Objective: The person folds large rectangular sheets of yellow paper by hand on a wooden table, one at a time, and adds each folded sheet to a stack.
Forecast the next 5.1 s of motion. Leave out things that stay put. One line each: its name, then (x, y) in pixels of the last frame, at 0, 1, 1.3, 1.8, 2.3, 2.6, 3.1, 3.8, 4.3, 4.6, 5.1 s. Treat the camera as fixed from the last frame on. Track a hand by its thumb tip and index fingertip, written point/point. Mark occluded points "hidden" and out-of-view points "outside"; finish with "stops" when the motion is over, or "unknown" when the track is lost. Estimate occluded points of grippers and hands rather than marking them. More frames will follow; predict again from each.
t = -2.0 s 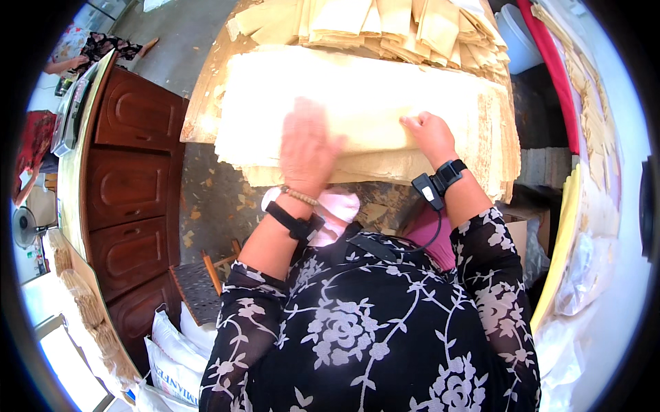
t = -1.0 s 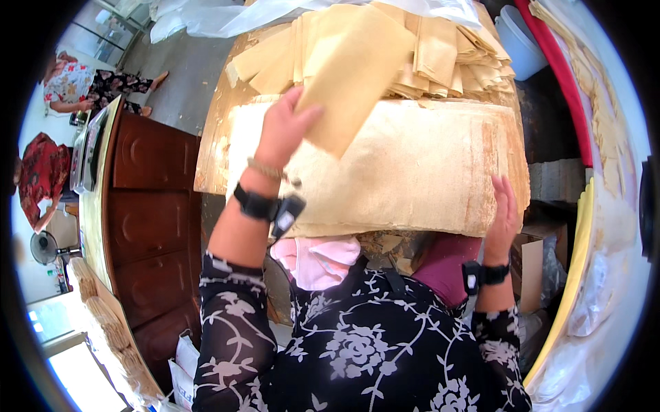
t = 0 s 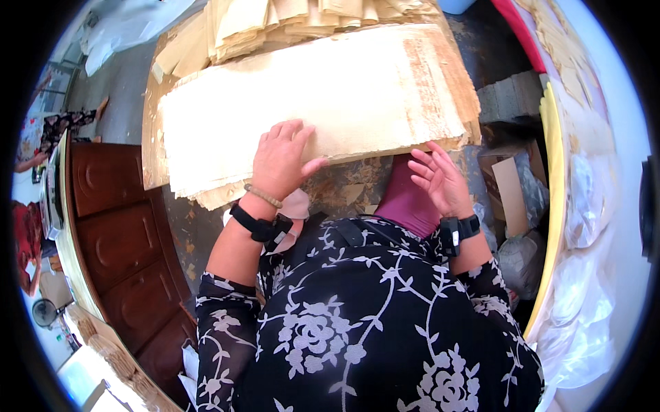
yellow paper sheet: (309, 101) (309, 98) (314, 74) (270, 109) (251, 114) (264, 106) (261, 104) (283, 101) (349, 90) (362, 99) (359, 105)
left hand: (320, 158)/(314, 126) (349, 124)/(353, 113) (299, 58)/(298, 66) (368, 156)/(376, 142) (342, 162)/(357, 136) (363, 186)/(373, 168) (314, 169)/(299, 148) (167, 136)/(181, 132) (374, 133)/(381, 112) (395, 157)/(391, 125) (319, 106)/(303, 78)
right hand: (438, 153)/(427, 142) (408, 125)/(399, 126) (403, 126)/(392, 131) (392, 122)/(384, 113) (375, 127)/(386, 96) (403, 95)/(388, 97) (415, 102)/(422, 82) (419, 128)/(411, 127) (400, 146)/(389, 142) (444, 140)/(413, 132) (420, 140)/(414, 137)

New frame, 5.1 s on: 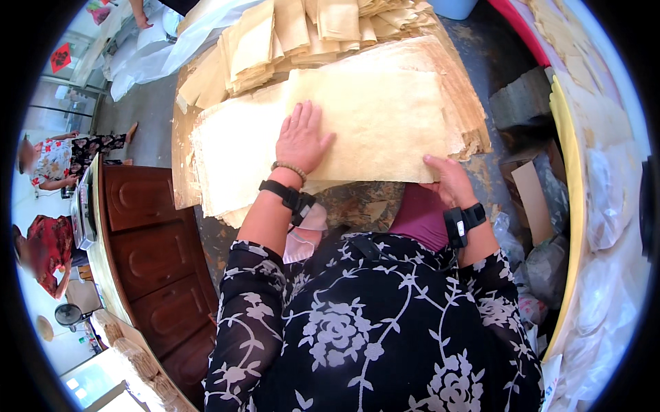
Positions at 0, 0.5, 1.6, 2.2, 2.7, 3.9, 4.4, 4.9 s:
yellow paper sheet: (366, 126) (320, 132) (285, 127) (310, 158) (312, 145) (299, 149) (273, 56) (256, 42)
left hand: (330, 129)/(314, 104) (317, 201)/(337, 176) (298, 157)/(277, 134) (282, 198)/(297, 182) (268, 164)/(267, 171) (285, 158)/(276, 137) (252, 64)/(255, 69) (365, 143)/(363, 122)
right hand: (428, 154)/(424, 152) (342, 192)/(337, 190) (328, 146)/(316, 124) (375, 155)/(361, 151) (356, 112)/(367, 121) (316, 147)/(309, 121) (456, 151)/(450, 142) (456, 170)/(448, 159)

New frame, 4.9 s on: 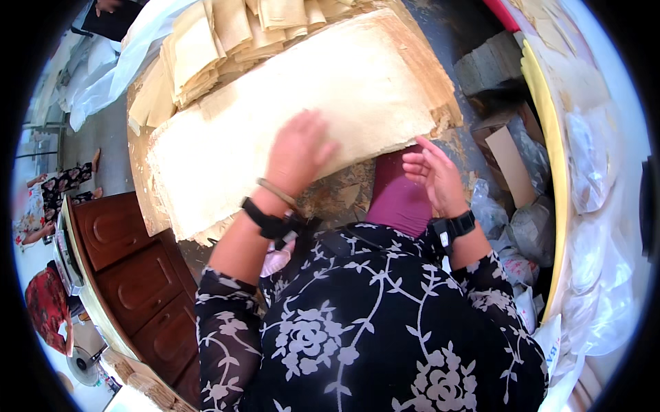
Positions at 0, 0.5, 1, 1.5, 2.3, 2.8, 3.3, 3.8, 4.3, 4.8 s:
yellow paper sheet: (294, 113) (293, 113) (267, 122) (246, 117) (306, 85) (334, 100) (310, 114) (259, 150) (235, 137) (231, 137)
left hand: (325, 135)/(320, 113) (338, 139)/(339, 125) (356, 177)/(354, 153) (239, 182)/(242, 177) (327, 130)/(321, 96) (350, 129)/(324, 99) (321, 175)/(332, 140) (258, 204)/(263, 191) (235, 169)/(238, 170) (260, 171)/(233, 148)
right hand: (427, 150)/(417, 138) (422, 146)/(405, 140) (369, 68)/(356, 81) (396, 78)/(386, 81) (382, 131)/(370, 127) (385, 139)/(379, 137) (363, 161)/(352, 157) (332, 218)/(321, 216) (274, 156)/(257, 139) (282, 148)/(264, 125)

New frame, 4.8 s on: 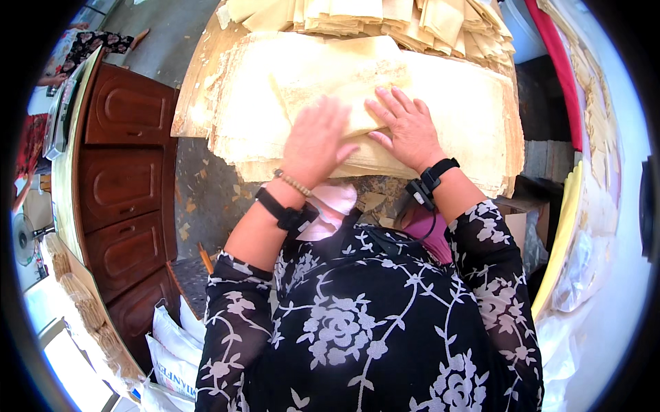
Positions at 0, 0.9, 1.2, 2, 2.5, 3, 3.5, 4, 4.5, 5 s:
yellow paper sheet: (342, 91) (355, 114) (351, 110) (360, 89) outside outside stops
yellow paper sheet: (454, 108) (454, 108) (454, 108) (454, 108) (454, 108) (454, 108) (454, 108) (454, 108) (399, 103) (406, 104)
left hand: (346, 137)/(336, 101) (296, 110)/(287, 124) (321, 106)/(298, 91) (304, 115)/(318, 101) (352, 8)/outside (447, 168)/(457, 147) (437, 160)/(450, 142) (437, 161)/(452, 141) (413, 159)/(427, 139) (412, 157)/(427, 139)
right hand: (374, 130)/(371, 100) (409, 105)/(415, 110) (404, 100)/(417, 108) (409, 110)/(414, 83) (496, 203)/(491, 193) (477, 194)/(471, 178) (478, 186)/(468, 171) (481, 185)/(473, 171) (483, 166)/(476, 162) (486, 166)/(478, 160)

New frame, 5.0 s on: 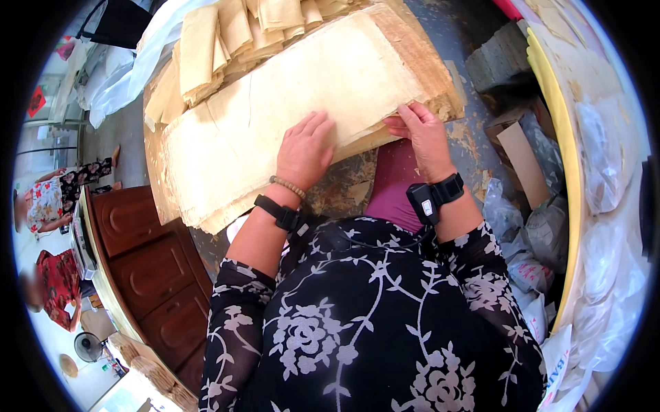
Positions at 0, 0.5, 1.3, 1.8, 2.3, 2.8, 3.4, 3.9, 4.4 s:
yellow paper sheet: (291, 105) (290, 107) (279, 112) (274, 111) (274, 110) (270, 113) (283, 108) (271, 124) (267, 129)
left hand: (330, 144)/(331, 120) (329, 145)/(331, 119) (353, 104)/(342, 111) (361, 90)/(349, 87) (354, 112)/(352, 105) (301, 61)/(307, 74) (304, 116)/(311, 122) (341, 141)/(344, 130) (193, 212)/(200, 208)
right hand: (400, 106)/(393, 105) (392, 106)/(387, 103) (369, 106)/(376, 124) (374, 93)/(374, 92) (359, 53)/(368, 52) (326, 69)/(335, 70) (356, 51)/(360, 55) (392, 46)/(392, 51) (333, 55)/(330, 53)

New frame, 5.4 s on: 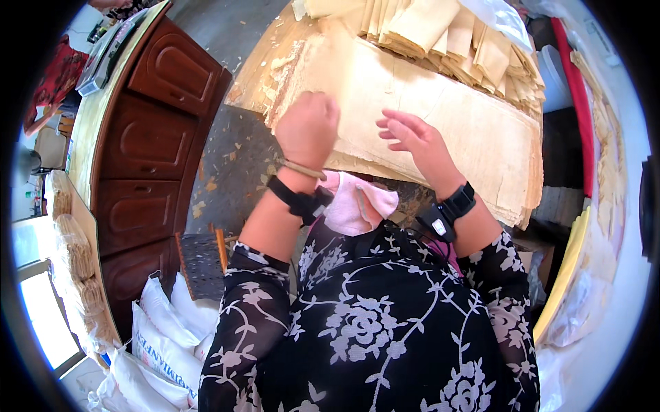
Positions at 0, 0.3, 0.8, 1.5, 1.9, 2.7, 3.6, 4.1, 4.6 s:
yellow paper sheet: (407, 115) (420, 110) (413, 108) (399, 101) (401, 92) (486, 133) (507, 159) (510, 166) (507, 154)
left hand: (332, 101)/(323, 104) (372, 118)/(367, 105) (362, 110)/(348, 89) (293, 111)/(286, 123) (358, 90)/(359, 78) (351, 91)/(356, 76) (431, 129)/(433, 107) (429, 129)/(433, 108) (437, 156)/(437, 148)
right hand: (391, 123)/(385, 116) (376, 94)/(369, 92) (370, 99)/(361, 95) (411, 119)/(403, 116) (403, 94)/(401, 103) (557, 155)/(542, 140) (580, 200)/(571, 192) (587, 204)/(576, 195) (592, 186)/(582, 175)

